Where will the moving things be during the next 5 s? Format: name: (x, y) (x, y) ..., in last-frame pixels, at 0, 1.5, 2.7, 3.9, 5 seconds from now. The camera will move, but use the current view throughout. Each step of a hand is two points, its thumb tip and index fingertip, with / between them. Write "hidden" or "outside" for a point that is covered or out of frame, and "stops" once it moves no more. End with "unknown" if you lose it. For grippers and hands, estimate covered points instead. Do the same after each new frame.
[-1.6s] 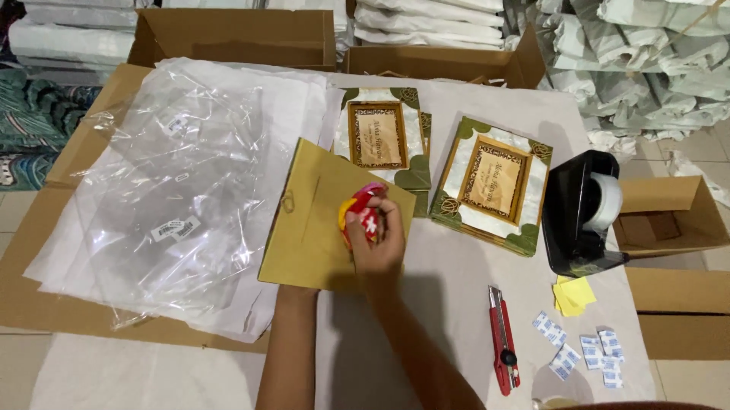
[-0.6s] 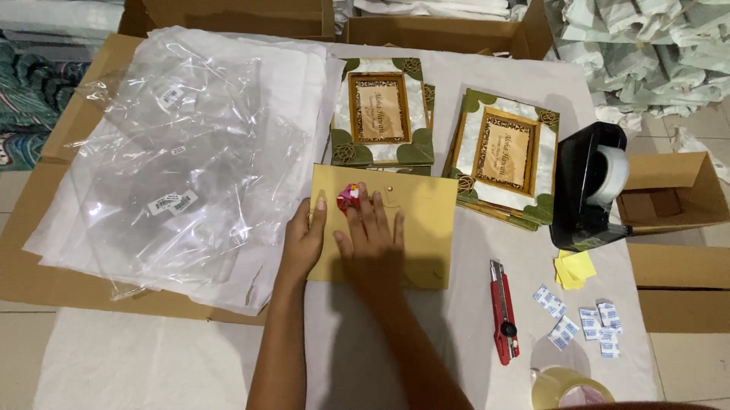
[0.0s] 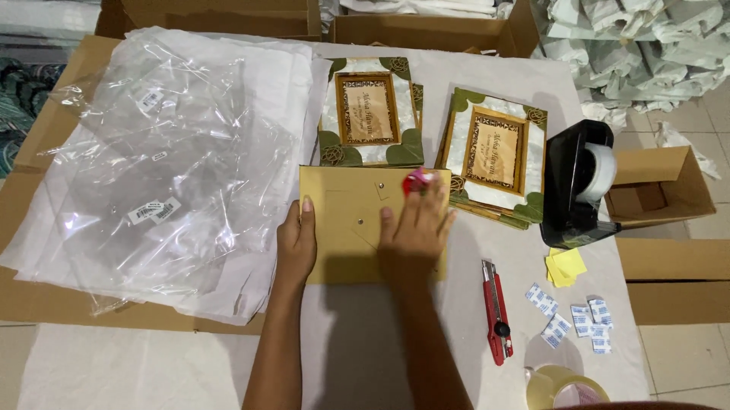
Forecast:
red multicolored cloth: (419, 186) (340, 197) (328, 206) (369, 261) (410, 273)
left hand: (302, 205)/(318, 223) (291, 204)/(327, 214) (277, 193)/(326, 192) (288, 184)/(327, 200) (299, 190)/(329, 193)
right hand: (386, 207)/(417, 184) (320, 234)/(336, 207) (324, 239)/(323, 208) (366, 270)/(363, 250) (411, 278)/(413, 275)

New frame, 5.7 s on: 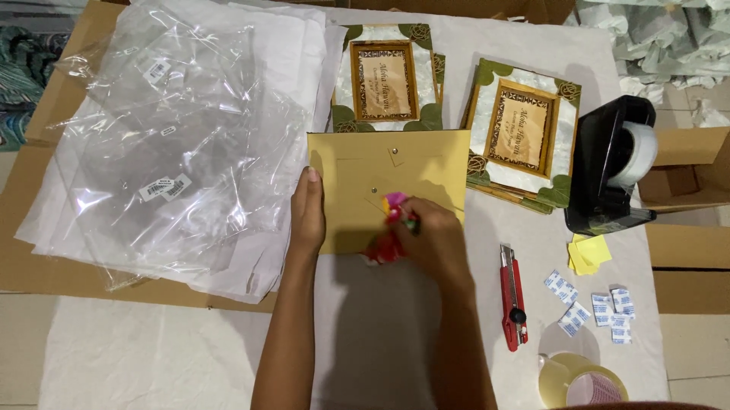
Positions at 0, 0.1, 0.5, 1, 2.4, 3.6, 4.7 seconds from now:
picture frame with tan cardboard back: (389, 191) (390, 190) (391, 192) (392, 192) (389, 191) (402, 202) (402, 204)
red multicolored cloth: (391, 228) (381, 222) (410, 231) (411, 204) (440, 167) (392, 165) (345, 176)
left hand: (311, 172)/(329, 189) (313, 172)/(329, 189) (309, 174)/(326, 192) (317, 169)/(335, 185) (311, 179)/(332, 182) (329, 171)/(351, 185) (320, 179)/(349, 183)
right hand: (392, 223)/(404, 218) (382, 213)/(393, 209) (416, 227)/(428, 228) (401, 200)/(419, 192) (400, 188)/(444, 159) (359, 202)/(376, 162) (329, 223)/(332, 181)

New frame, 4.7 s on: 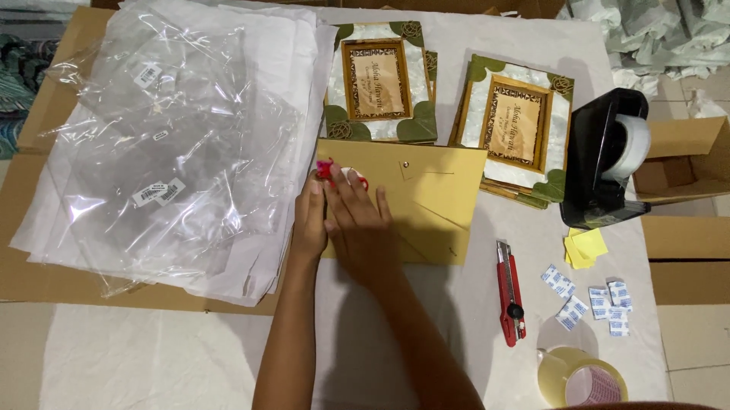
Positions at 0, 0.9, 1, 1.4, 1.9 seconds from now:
red multicolored cloth: (338, 175) (452, 160) (422, 156) (332, 179) (343, 174)
left hand: (311, 178)/(341, 182) (309, 179)/(344, 175) (310, 179)/(344, 177) (300, 182)/(335, 170) (301, 180)/(339, 167)
right hand: (323, 223)/(324, 181) (409, 185)/(439, 156) (385, 186)/(412, 154) (321, 222)/(320, 182) (338, 215)/(339, 176)

